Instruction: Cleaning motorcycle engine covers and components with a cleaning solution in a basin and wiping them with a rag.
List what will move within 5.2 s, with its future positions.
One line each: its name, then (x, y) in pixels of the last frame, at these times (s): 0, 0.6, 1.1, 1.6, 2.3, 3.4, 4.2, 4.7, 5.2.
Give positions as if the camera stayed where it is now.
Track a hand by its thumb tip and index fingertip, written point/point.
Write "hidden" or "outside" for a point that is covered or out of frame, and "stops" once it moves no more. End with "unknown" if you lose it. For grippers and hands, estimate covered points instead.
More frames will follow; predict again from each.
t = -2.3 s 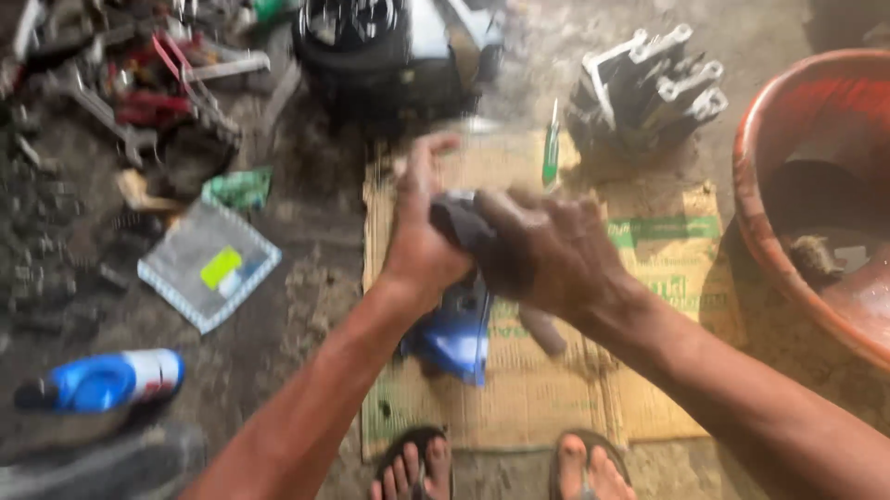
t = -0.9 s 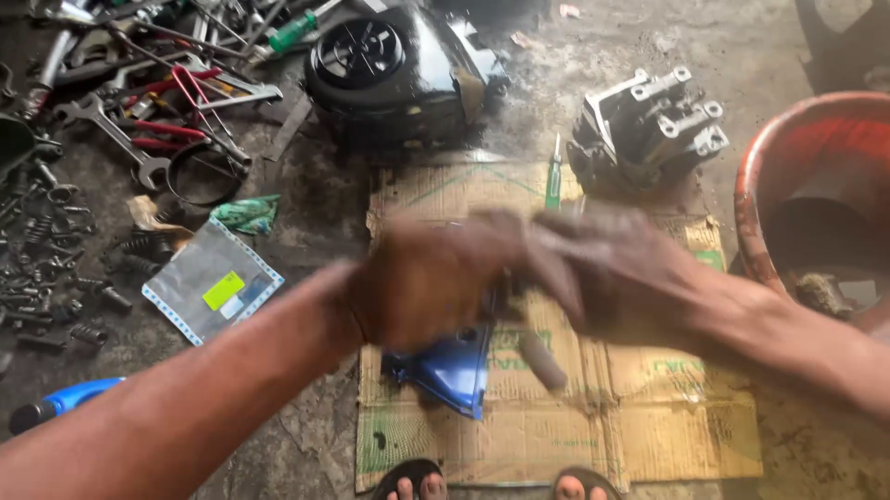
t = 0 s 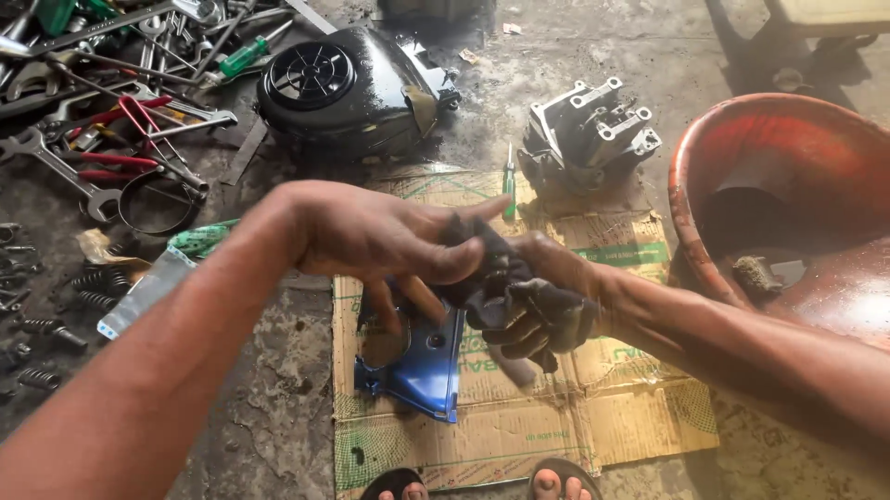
dark grey rag: (515, 294) (488, 267) (546, 260) (503, 224) (479, 267) (555, 258) (518, 304) (475, 245) (484, 261)
left hand: (463, 241)/(492, 204) (512, 288)/(474, 165) (469, 391)/(513, 276) (431, 398)/(482, 336) (412, 196)/(473, 272) (512, 411)/(591, 299) (501, 283)/(523, 314) (383, 144)/(467, 168) (380, 155)/(466, 171)
right hand: (474, 279)/(472, 316) (465, 296)/(447, 270) (524, 257)/(483, 245) (454, 242)/(431, 228) (481, 270)/(444, 247) (488, 248)/(484, 277) (503, 301)/(474, 280) (475, 257)/(441, 238) (466, 228)/(448, 235)

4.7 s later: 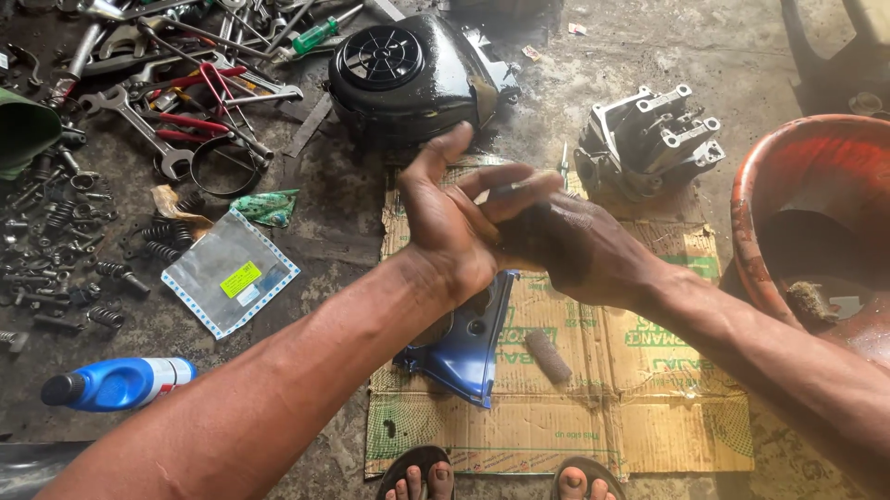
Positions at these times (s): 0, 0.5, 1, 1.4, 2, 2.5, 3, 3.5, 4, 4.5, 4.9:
dark grey rag: (535, 239) (539, 258) (536, 261) (579, 305) (564, 303) (603, 231) (479, 230) (532, 207) (511, 245) (506, 253) (527, 269)
left hand: (466, 133)/(536, 164) (468, 141)/(537, 166) (495, 403)/(521, 370) (517, 136)/(601, 200) (569, 224)/(608, 170) (493, 377)/(541, 372) (523, 319)/(562, 299) (551, 198)/(524, 161) (498, 204)/(555, 200) (568, 219)/(596, 223) (562, 238)/(587, 251)
right hand: (533, 251)/(503, 229) (525, 223)/(506, 229) (562, 241)/(534, 256) (557, 289)/(536, 270) (535, 255)/(518, 252) (590, 220)/(569, 217) (476, 235)/(466, 234) (593, 162)/(491, 193) (597, 149)/(536, 121) (664, 173)/(572, 143) (615, 142)/(567, 117)

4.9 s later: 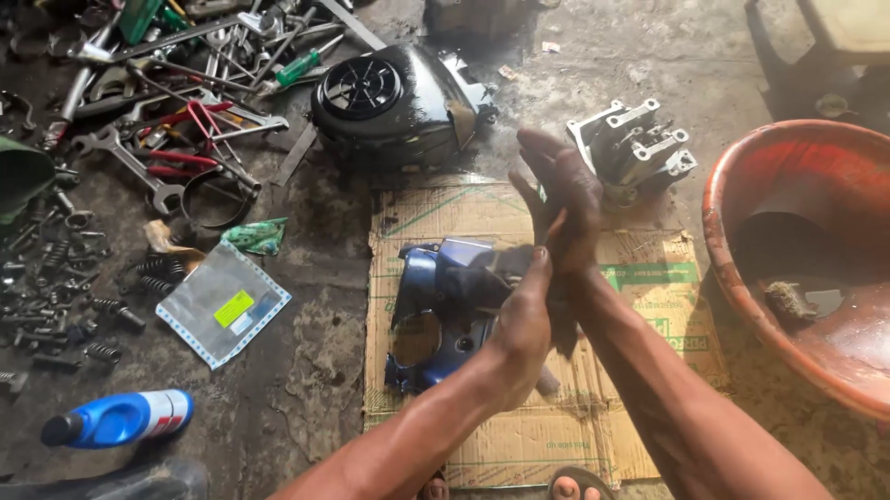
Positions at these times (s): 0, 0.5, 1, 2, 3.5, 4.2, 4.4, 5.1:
dark grey rag: (503, 281) (462, 268) (454, 269) (472, 254) (453, 248) (470, 250) (474, 232) (492, 269)
left hand: (534, 250)/(563, 259) (466, 231)/(511, 240) (430, 233)/(489, 235) (425, 223)/(493, 228) (426, 211)/(453, 229) (456, 174)/(515, 209) (430, 185)/(497, 220) (463, 206)/(508, 245)
right hand: (579, 154)/(534, 129) (526, 204)/(485, 166) (500, 265)/(470, 200) (609, 215)/(528, 191) (614, 223)/(498, 179) (494, 300)/(446, 224) (615, 216)/(484, 202) (483, 349)/(482, 288)

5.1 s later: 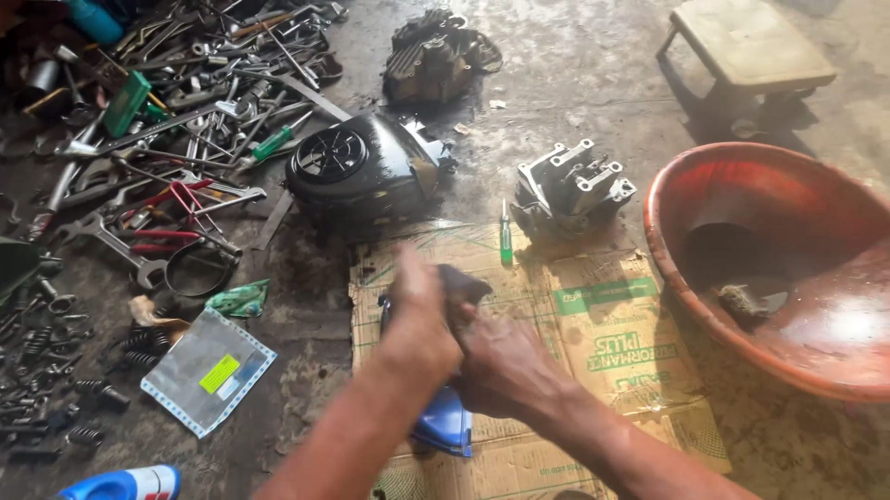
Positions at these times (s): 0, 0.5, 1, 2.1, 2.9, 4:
dark grey rag: (452, 294) (377, 258) (447, 251) (445, 226) (467, 293) (455, 189)
left hand: (419, 240)/(464, 270) (434, 234)/(443, 290) (517, 292)/(500, 280) (480, 277)/(459, 232) (500, 304)/(504, 306) (401, 182)/(407, 173)
right hand: (452, 370)/(445, 312) (462, 325)/(466, 276) (455, 303)/(465, 233) (455, 290)/(460, 231) (471, 289)/(471, 283) (480, 172)/(469, 159)

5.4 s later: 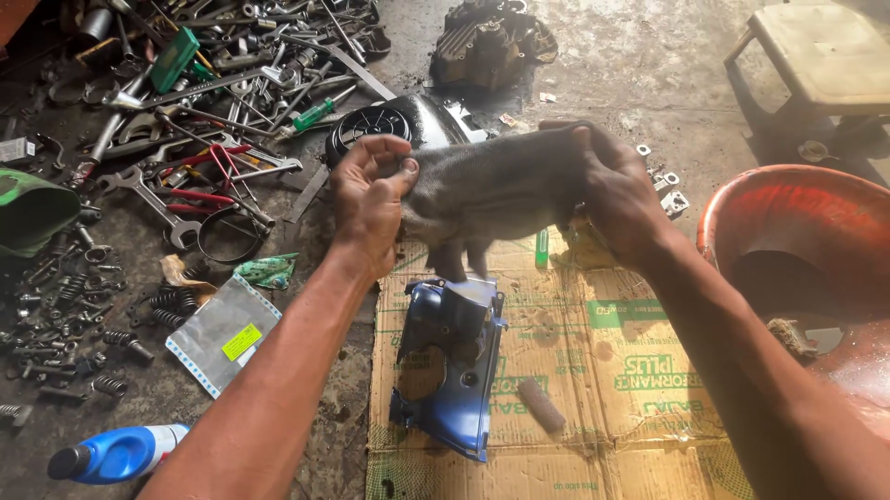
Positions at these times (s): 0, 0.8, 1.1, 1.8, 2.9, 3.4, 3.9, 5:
dark grey rag: (489, 187) (549, 246) (552, 267) (535, 290) (527, 324) (467, 304) (462, 346) (443, 340)
left hand: (413, 171)/(410, 153) (537, 283)/(512, 203) (524, 283)/(524, 284) (516, 301)/(504, 289) (431, 398)/(440, 402) (430, 402)/(452, 391) (465, 371)/(437, 318) (467, 368)/(450, 334)
right hand: (573, 139)/(541, 134) (547, 238)/(528, 238) (551, 238)/(542, 240) (576, 239)/(571, 247) (612, 304)/(625, 304) (552, 256)/(541, 257) (435, 303)/(457, 271) (435, 316)/(428, 279)

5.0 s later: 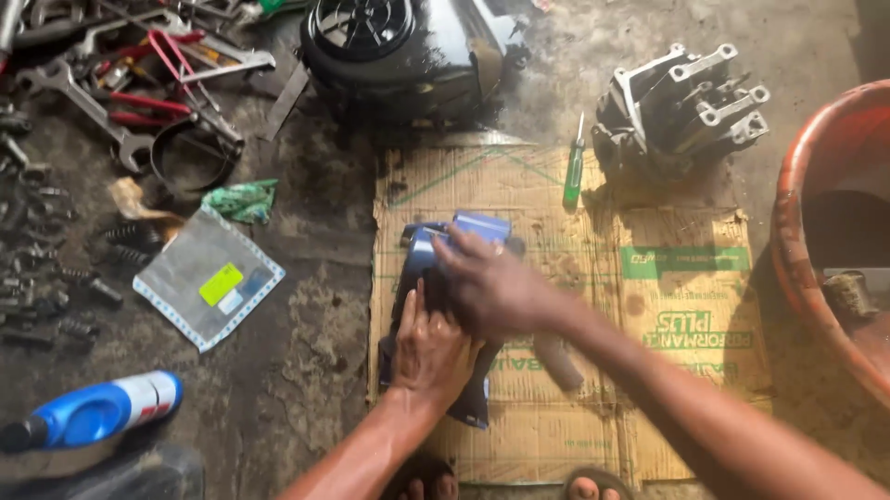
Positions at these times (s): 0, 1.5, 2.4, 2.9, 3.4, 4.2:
dark grey rag: (456, 306) (462, 308) (475, 286) (473, 292) (478, 311) (533, 330)
blue engine cover: (448, 317) (448, 317) (448, 317) (448, 317) (448, 317) (522, 362)
left hand: (483, 335)/(464, 295) (499, 311)/(442, 235) (505, 308)/(435, 234) (501, 311)/(437, 237) (506, 334)/(460, 250) (521, 376)/(527, 351)
right hand: (447, 282)/(438, 233) (469, 260)/(470, 235) (460, 239)/(445, 221) (485, 268)/(498, 241) (477, 264)/(481, 247) (535, 339)/(536, 291)

